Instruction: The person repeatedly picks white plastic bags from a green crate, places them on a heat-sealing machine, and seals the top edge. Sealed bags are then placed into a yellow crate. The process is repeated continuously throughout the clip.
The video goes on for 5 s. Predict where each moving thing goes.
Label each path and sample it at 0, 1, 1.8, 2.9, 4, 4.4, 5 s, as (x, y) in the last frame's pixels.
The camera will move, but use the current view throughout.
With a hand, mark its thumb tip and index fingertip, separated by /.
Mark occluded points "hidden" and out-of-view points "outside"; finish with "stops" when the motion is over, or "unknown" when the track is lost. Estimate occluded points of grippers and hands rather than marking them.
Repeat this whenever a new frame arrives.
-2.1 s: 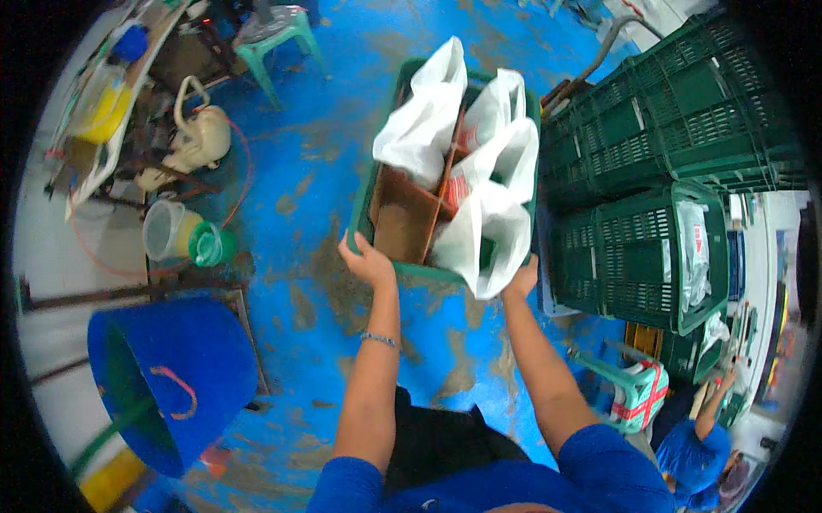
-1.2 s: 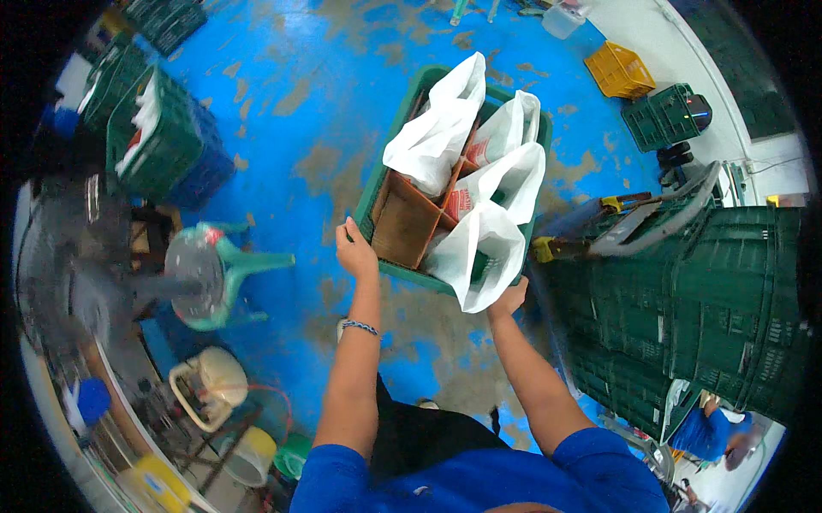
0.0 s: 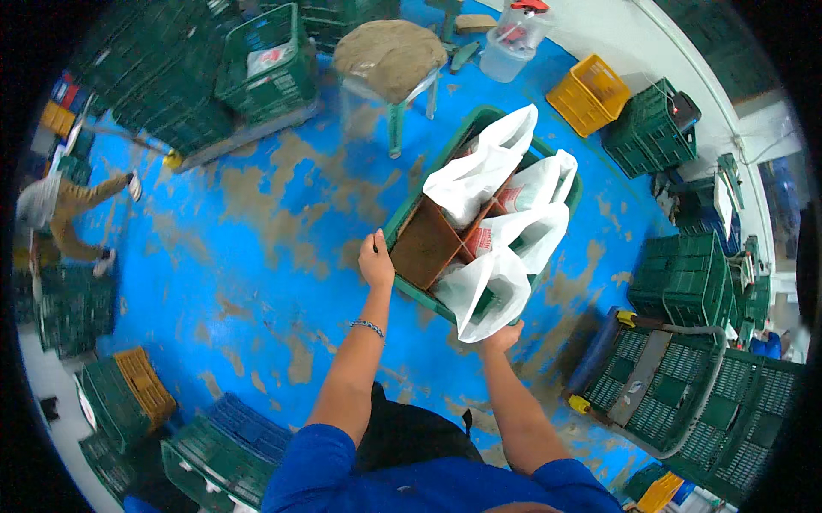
green crate with brown dividers: (478, 218) (511, 90) stops
stool with brown patterned cushion: (389, 62) (389, 62) (393, 70) (418, 113) (400, 114) hidden hidden
left hand: (381, 233)/(373, 236) (443, 82)/(442, 91) (207, 142)/(205, 147) (316, 14)/(318, 14) (327, 4)/(327, 8) outside outside
right hand: (498, 308)/(519, 317) (550, 163)/(556, 169) (398, 93)/(438, 80) (438, 120)/(463, 143) (426, 113)/(438, 142) (423, 95)/(425, 122) (480, 24)/(477, 39)

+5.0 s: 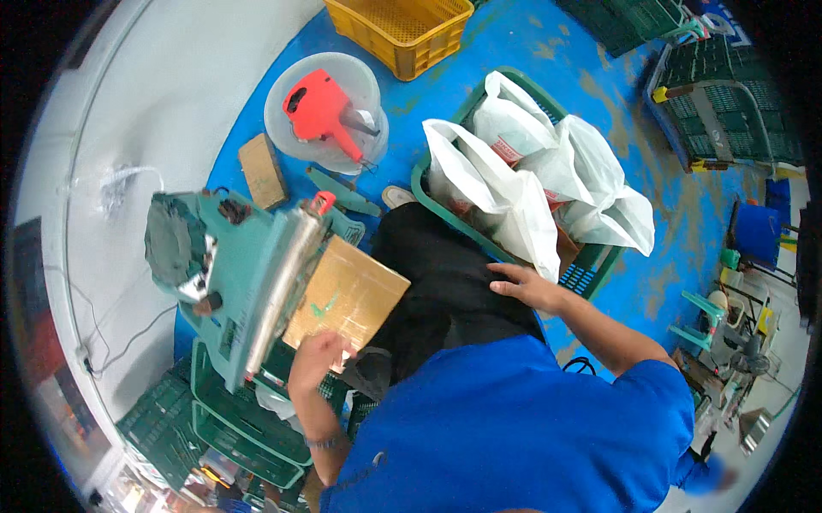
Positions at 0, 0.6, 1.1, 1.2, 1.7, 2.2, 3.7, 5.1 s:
white plastic bag with red print: (524, 228) (518, 210) (517, 219) (528, 231) (430, 437) (276, 431) (275, 355) (345, 303)
left hand: (343, 340)/(349, 348) (509, 207)/(521, 200) (467, 214)/(472, 209) (478, 229)/(485, 220) (305, 491)/outside (237, 459)/(227, 465) (272, 410)/(267, 401) (287, 338)/(289, 333)
right hand: (493, 283)/(490, 272) (525, 266)/(523, 235) (568, 219)/(565, 217) (586, 225)/(579, 221) (777, 341)/(767, 183) (265, 332)/(254, 297) (327, 282)/(314, 266) (333, 232)/(340, 231)

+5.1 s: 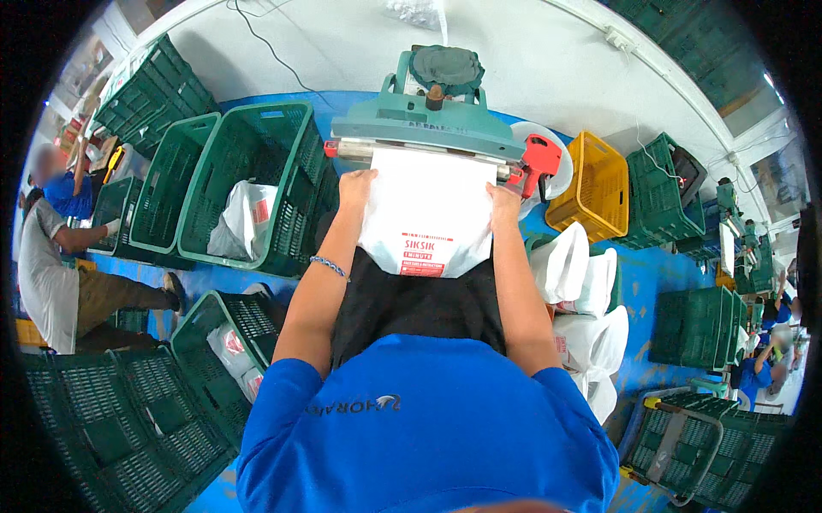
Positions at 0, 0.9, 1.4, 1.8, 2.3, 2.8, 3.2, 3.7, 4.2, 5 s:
white plastic bag with red print: (429, 212) (424, 204) (428, 167) (428, 168) (430, 178) (429, 179) (430, 177) (430, 181) (429, 184) (433, 208)
red label gun: (539, 158) (539, 158) (539, 158) (540, 148) (599, 190) (494, 264) (561, 154) (543, 142) (547, 147) (547, 147)
left hand: (376, 170)/(376, 172) (368, 161)/(373, 166) (375, 153)/(374, 150) (374, 150)/(373, 148) (375, 151)/(385, 157) (375, 145)/(384, 148) (372, 151)/(381, 154) (371, 163)/(379, 168) (371, 165)/(377, 168) (413, 229)/(400, 213)
right hand: (487, 180)/(486, 186) (488, 180)/(483, 184) (508, 164)/(506, 175) (522, 171)/(545, 173) (553, 217)/(554, 204) (505, 301)/(511, 287) (546, 179)/(558, 180) (531, 166)/(559, 167) (444, 219)/(465, 197) (441, 248)/(455, 230)

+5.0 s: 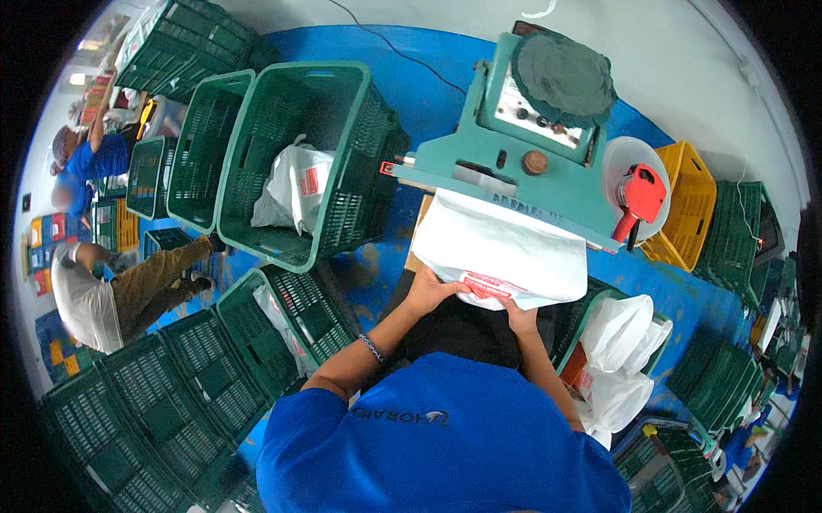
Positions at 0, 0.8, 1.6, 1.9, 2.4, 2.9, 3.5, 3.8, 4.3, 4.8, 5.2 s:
white plastic bag with red print: (498, 254) (486, 237) (487, 239) (491, 228) (497, 237) (494, 227) (500, 243) (504, 246) (498, 277) (279, 200) (266, 240)
white plastic bag with red print: (616, 331) (616, 331) (616, 331) (616, 331) (616, 331) (616, 331) (616, 331) (616, 331) (616, 331) (631, 311) (622, 325)
left hand: (469, 290)/(459, 260) (469, 276)/(455, 248) (466, 277)/(452, 248) (470, 274)/(451, 238) (474, 279)/(445, 239) (471, 280)/(444, 239) (415, 184)/(423, 169) (436, 182)/(444, 166) (398, 251)/(380, 243) (186, 192)/(174, 189) (246, 232)/(246, 223)
right hand: (496, 297)/(516, 275) (493, 285)/(522, 257) (499, 288)/(527, 259) (503, 284)/(538, 251) (535, 299)/(567, 266) (592, 220)/(587, 205) (577, 278)/(572, 266) (577, 282)/(569, 271) (578, 305)/(576, 294) (636, 292)/(651, 292) (639, 324)/(639, 324)

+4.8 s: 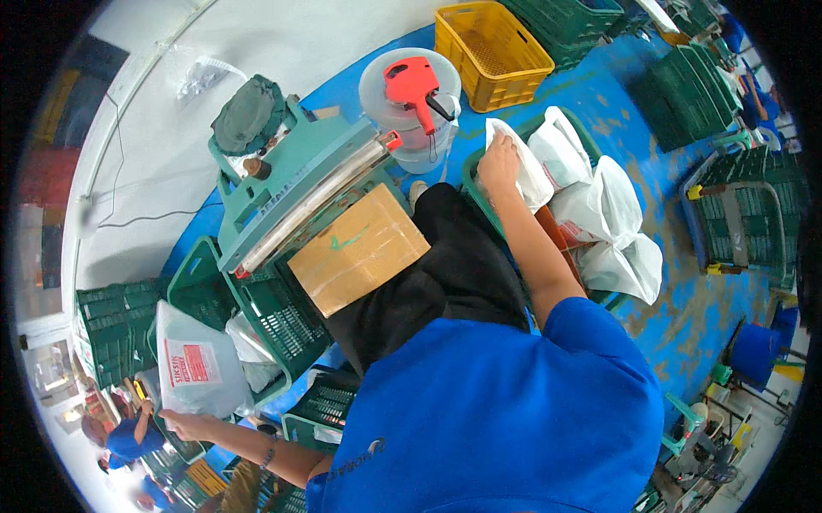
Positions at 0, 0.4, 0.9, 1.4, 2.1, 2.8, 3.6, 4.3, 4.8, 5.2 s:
white plastic bag with red print: (199, 366) (250, 363) stops
white plastic bag with red print: (520, 164) (526, 182) (536, 162) (337, 273) (288, 322) (305, 280) (320, 252) (341, 254) (348, 254) (340, 257)
left hand: (169, 403)/(167, 409) (242, 404)/(239, 400) (459, 203)/(423, 132) (262, 294)/(260, 283) (195, 374)/(193, 364) (239, 315)/(233, 303) (274, 317)/(282, 303) (299, 298)/(303, 297) (314, 294)/(321, 294) (286, 292)/(290, 287)
right hand: (492, 151)/(503, 134) (523, 165)/(528, 164) (442, 38)/(454, 30) (428, 195)/(410, 200) (360, 201)/(372, 196) (350, 237)/(345, 200) (392, 247)/(385, 239) (374, 234)/(373, 228) (379, 236)/(378, 226) (380, 218)/(380, 221)

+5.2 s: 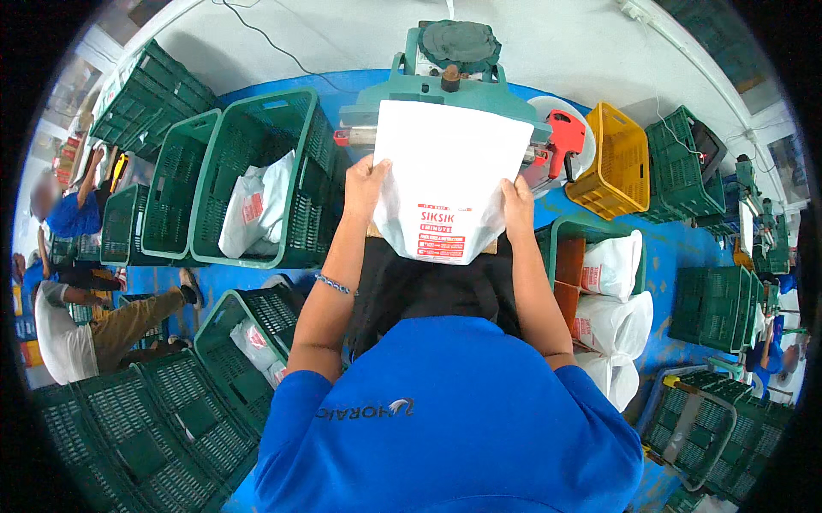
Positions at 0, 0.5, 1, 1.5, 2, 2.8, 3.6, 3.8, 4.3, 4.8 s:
white plastic bag with red print: (447, 180) (440, 201) (439, 199) (439, 192) (446, 149) (440, 173) (441, 176) (438, 184) (439, 176) (448, 182)
red label gun: (564, 136) (564, 136) (564, 136) (564, 136) (564, 136) (613, 190) (580, 199) (581, 147) (571, 131) (571, 131)
left hand: (388, 162)/(391, 164) (378, 150)/(380, 152) (378, 141)/(380, 144) (378, 185)/(386, 187) (380, 128)/(381, 128) (382, 158)/(387, 158) (378, 157)/(386, 157) (378, 167)/(386, 168) (374, 170)/(384, 169) (391, 184)/(390, 174)
right hand: (507, 178)/(502, 182) (507, 165)/(505, 169) (506, 157)/(505, 159) (507, 193)/(502, 200) (539, 133)/(540, 136) (570, 216)/(574, 211) (570, 241)/(573, 236) (571, 175)/(580, 176) (566, 157)/(587, 156) (460, 218)/(474, 197)

